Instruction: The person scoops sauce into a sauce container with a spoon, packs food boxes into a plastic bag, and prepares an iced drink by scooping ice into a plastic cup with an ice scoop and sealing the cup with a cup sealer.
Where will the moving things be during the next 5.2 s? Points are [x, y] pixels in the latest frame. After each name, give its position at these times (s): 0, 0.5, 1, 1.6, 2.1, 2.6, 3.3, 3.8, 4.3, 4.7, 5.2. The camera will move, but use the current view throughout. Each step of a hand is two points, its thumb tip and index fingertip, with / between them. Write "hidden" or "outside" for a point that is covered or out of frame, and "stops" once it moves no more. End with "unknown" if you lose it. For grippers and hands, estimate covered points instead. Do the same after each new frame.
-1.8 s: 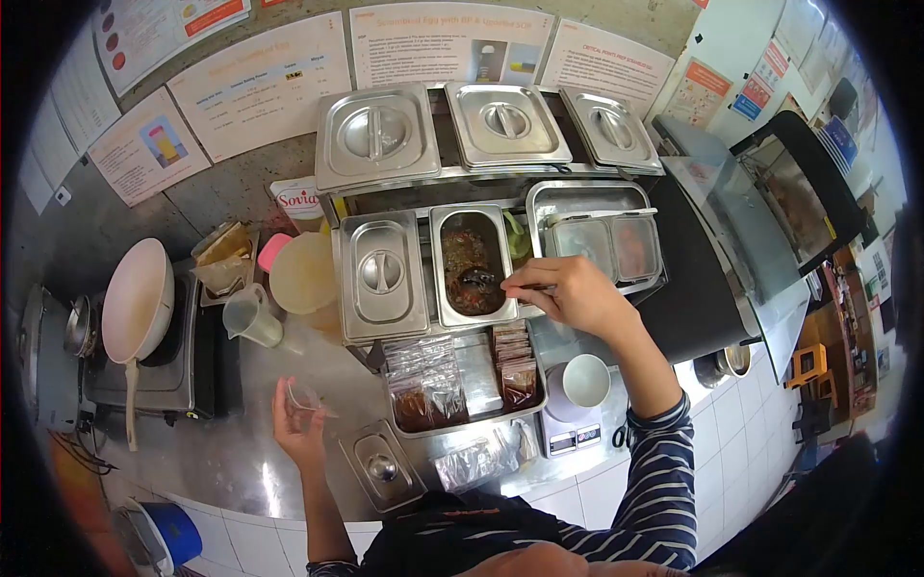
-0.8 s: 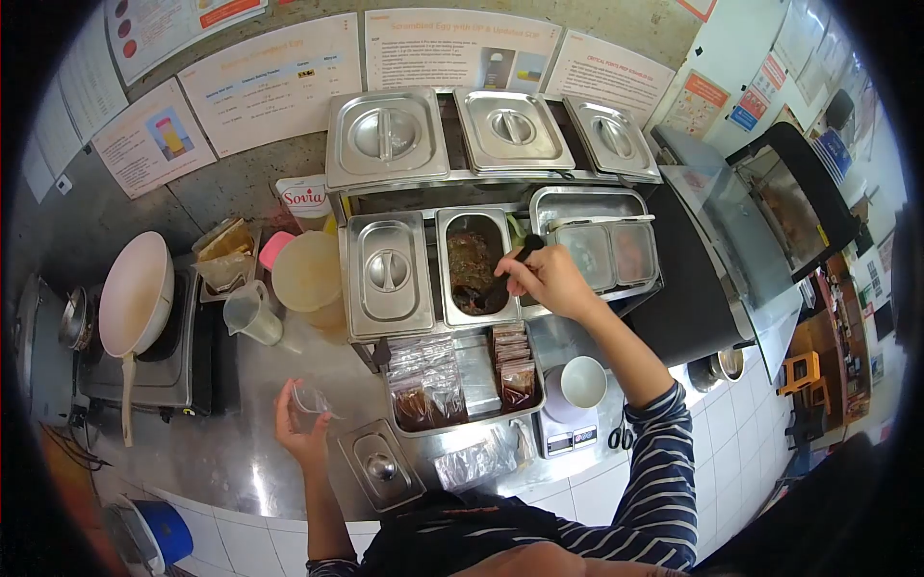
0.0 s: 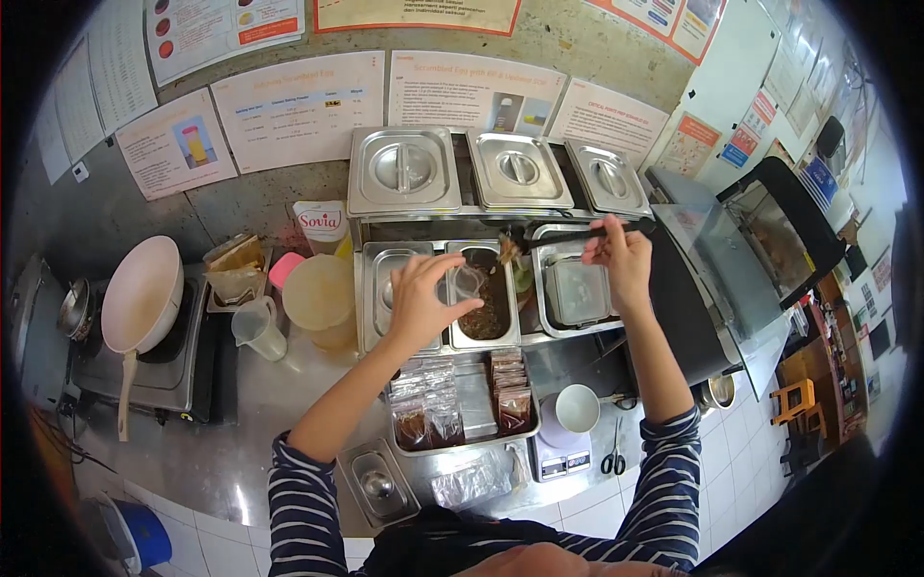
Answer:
black long-handled spoon: [572, 237] [557, 246] [530, 270] [516, 280] [498, 317] [499, 298] [548, 257] [492, 301] [515, 283] [554, 255] [571, 205]
small clear sauce pouch: [463, 284] [483, 259] [488, 252] [455, 274] [457, 291] [452, 295] [447, 279] [432, 276] [445, 275] [453, 269] [495, 265]
left hand: [476, 304]/[461, 261] [507, 272]/[479, 238] [510, 264]/[477, 230] [469, 291]/[443, 248] [466, 314]/[450, 261] [465, 320]/[449, 262] [464, 302]/[442, 251] [448, 298]/[425, 245] [453, 299]/[436, 251] [467, 290]/[444, 243] [512, 283]/[491, 242]
right hand: [609, 215]/[589, 229] [575, 240]/[567, 240] [536, 281]/[537, 271] [526, 279]/[524, 278] [491, 325]/[511, 325] [494, 294]/[499, 310] [572, 232]/[555, 253] [483, 314]/[505, 314] [514, 271]/[507, 287] [583, 229]/[565, 247] [590, 152]/[579, 185]

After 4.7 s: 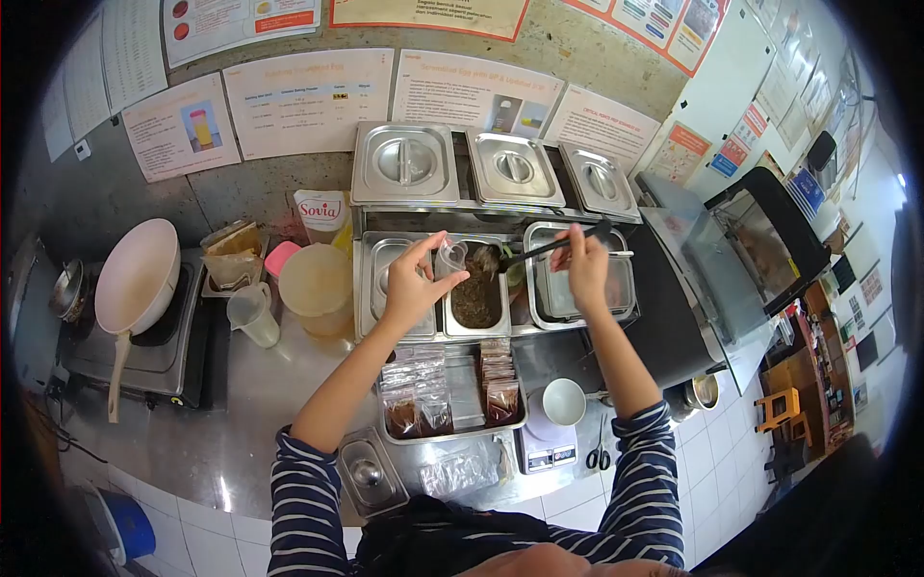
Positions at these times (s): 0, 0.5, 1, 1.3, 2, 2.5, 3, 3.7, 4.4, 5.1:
black long-handled spoon: [546, 248] [565, 199] [500, 192] [506, 213] [486, 288] [524, 274] [556, 216] [522, 283] [487, 253] [481, 329]
small clear sauce pouch: [450, 257] [491, 255] [494, 256] [485, 251] [415, 247] [427, 251] [464, 261] [477, 262] [453, 298] [597, 402]
left hand: [463, 277]/[443, 232] [506, 272]/[487, 233] [512, 268]/[487, 236] [503, 265]/[474, 236] [426, 261]/[407, 222] [443, 269]/[425, 230] [478, 281]/[460, 242] [495, 277]/[467, 240] [454, 293]/[446, 260] [591, 397]/[592, 373]
right hand: [574, 225]/[556, 241] [583, 151]/[573, 182] [480, 191]/[512, 193] [488, 228]/[522, 219] [479, 287]/[488, 293] [551, 251]/[534, 267] [595, 187]/[571, 205] [522, 313]/[532, 296] [486, 240]/[495, 247] [621, 397]/[612, 385]

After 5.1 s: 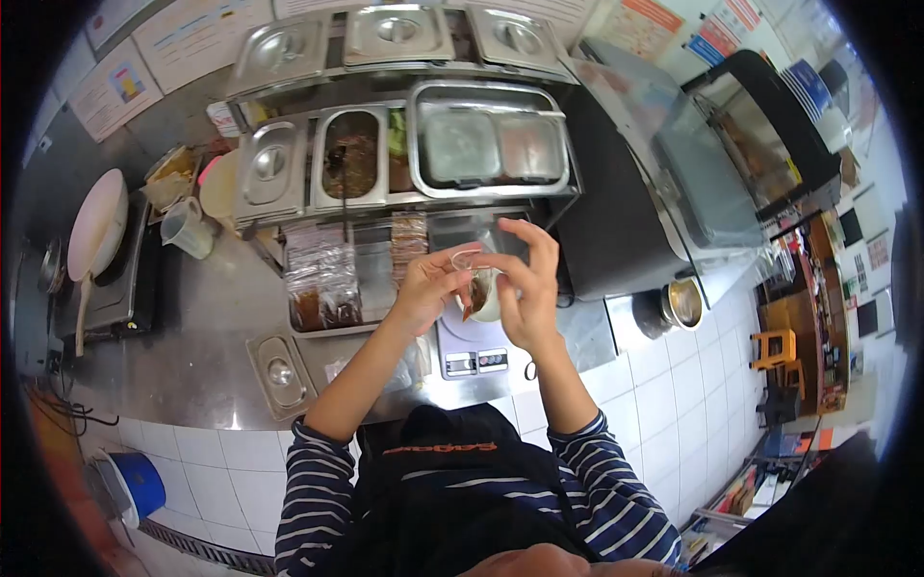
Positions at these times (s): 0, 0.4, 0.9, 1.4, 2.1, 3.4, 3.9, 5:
small clear sauce pouch: [472, 284] [493, 293] [484, 303] [474, 315] [330, 388] [161, 372] [190, 361] [676, 454]
steel pan lid: [282, 374] [282, 374] [282, 374] [282, 374] [282, 374] [195, 239] [326, 138] hidden
left hand: [465, 277]/[476, 247] [500, 301]/[499, 262] [510, 308]/[502, 298] [456, 301]/[459, 298] [319, 379]/[320, 372] [137, 371]/[142, 368] [164, 346]/[171, 347] [685, 440]/[683, 441]
right hand: [504, 279]/[483, 259] [578, 322]/[575, 311] [563, 328]/[566, 333] [499, 299]/[496, 295] [327, 374]/[327, 367] [231, 257]/[201, 246] [365, 178]/[339, 163] [690, 453]/[686, 455]

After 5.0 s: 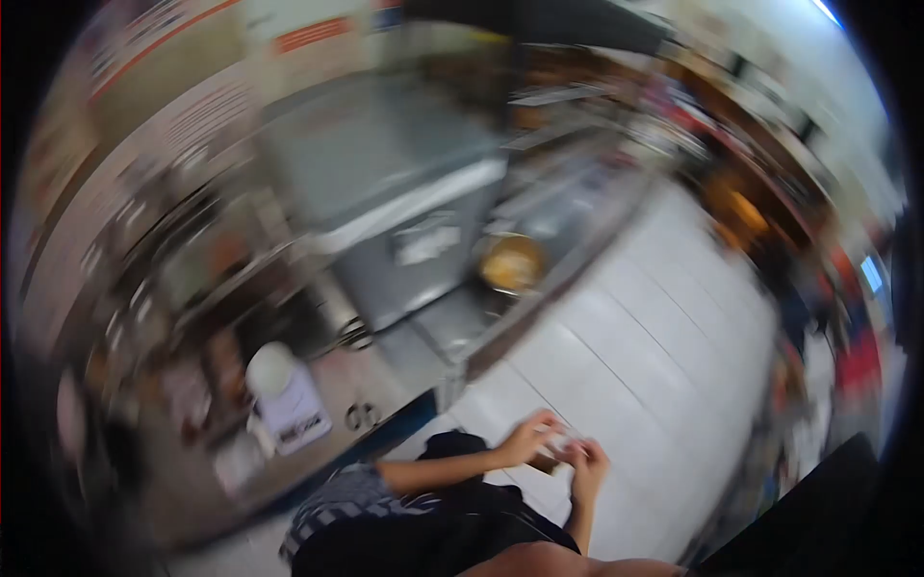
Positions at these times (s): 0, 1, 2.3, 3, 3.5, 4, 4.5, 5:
small clear sauce pouch: [550, 453] [722, 248] [715, 129] [676, 105] [673, 108] hidden hidden hidden
red cardboard food box: hidden [691, 109] [691, 109] [671, 117] stops
white paper receipt: hidden hidden [660, 106] [660, 106] [660, 106] [653, 114] [681, 116] [681, 119]
left hand: [555, 431]/[557, 432] [657, 285]/[645, 293] [710, 161]/[709, 164] [676, 116]/[671, 116] [679, 103]/[675, 100] [664, 109]/[660, 107] [681, 110]/[679, 112] [684, 122]/[678, 118]
right hand: [576, 444]/[571, 448] [726, 248]/[724, 251] [718, 129]/[716, 130] [677, 105]/[677, 106] [675, 108]/[674, 109] [691, 122]/[690, 125] [691, 114]/[690, 115] [683, 102]/[685, 102]

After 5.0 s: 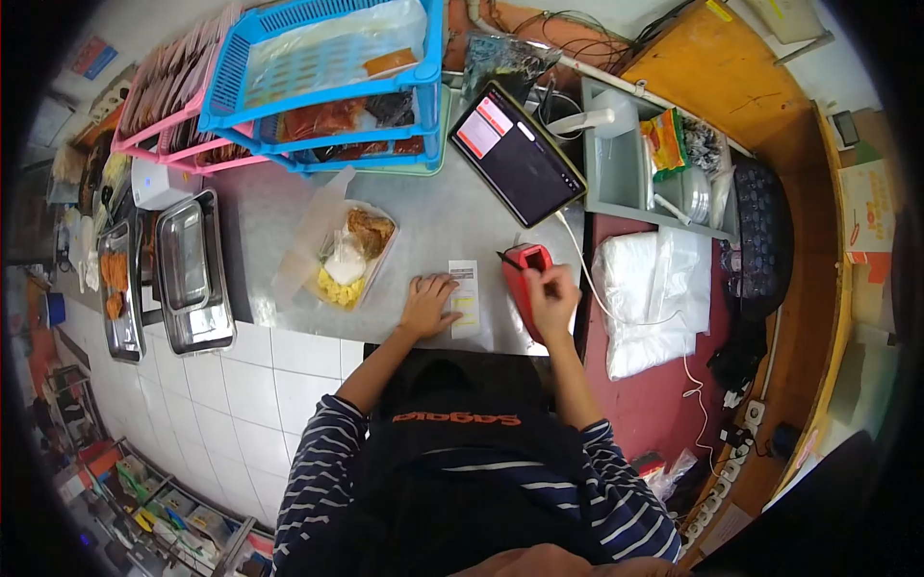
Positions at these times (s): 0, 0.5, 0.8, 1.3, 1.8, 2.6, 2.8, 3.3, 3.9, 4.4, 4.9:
red cardboard food box: [351, 255] [351, 255] [351, 255] [351, 255] [351, 255] [381, 260] [390, 273] [383, 282] [386, 278] [401, 282] [415, 277]
white paper receipt: [463, 299] [463, 299] [463, 299] [488, 296] [490, 288] stops
black pen: [523, 270] [484, 326] [563, 280] [547, 251] hidden hidden hidden hidden hidden hidden hidden
right hand: [530, 271]/[539, 280] [485, 323]/[487, 321] [576, 270]/[562, 280] [524, 275]/[551, 247] [424, 214]/[417, 187] [434, 240]/[434, 230] [447, 269]/[446, 248] [424, 275]/[445, 268] [412, 314]/[398, 275] [555, 330]/[555, 336] [543, 318]/[536, 317]

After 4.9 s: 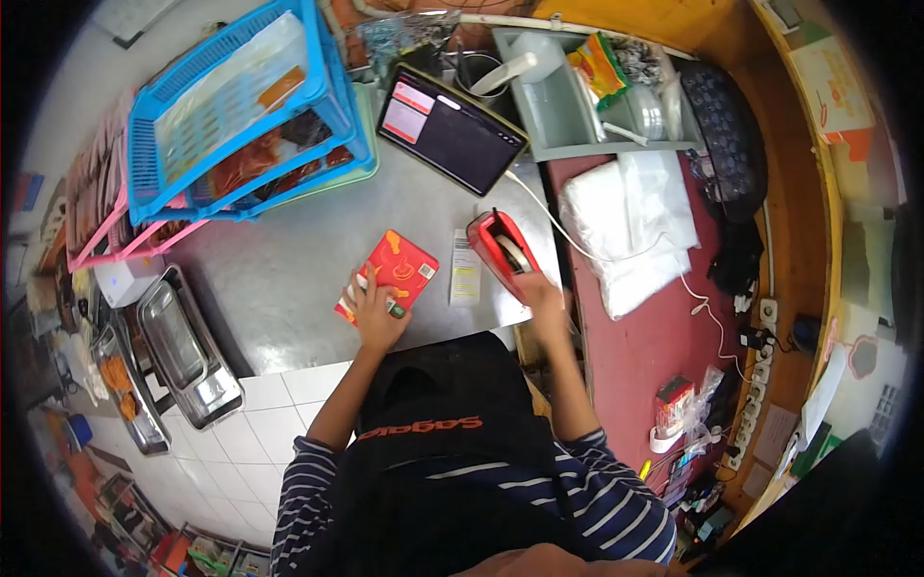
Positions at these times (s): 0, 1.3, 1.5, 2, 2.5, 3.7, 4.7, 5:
red cardboard food box: [387, 281] [416, 285] stops
white paper receipt: [465, 267] [441, 290] [441, 291] [441, 296] [446, 291] [450, 283] stops
clear plastic carrier bag: hidden hidden hidden hidden hidden [681, 241] [469, 300] [497, 279]
left hand: [404, 312]/[392, 296] [436, 313]/[447, 285] [436, 313]/[448, 287] [436, 304]/[433, 262] [446, 312]/[447, 276] [495, 267]/[478, 225] [395, 338]/[406, 329] [419, 334]/[436, 337]
right hand: [522, 284]/[515, 286] [536, 279]/[547, 268] [563, 306]/[566, 292] [454, 284]/[462, 279] [474, 300]/[476, 316] [710, 224]/[688, 226] [584, 227]/[578, 236] [608, 219]/[598, 229]

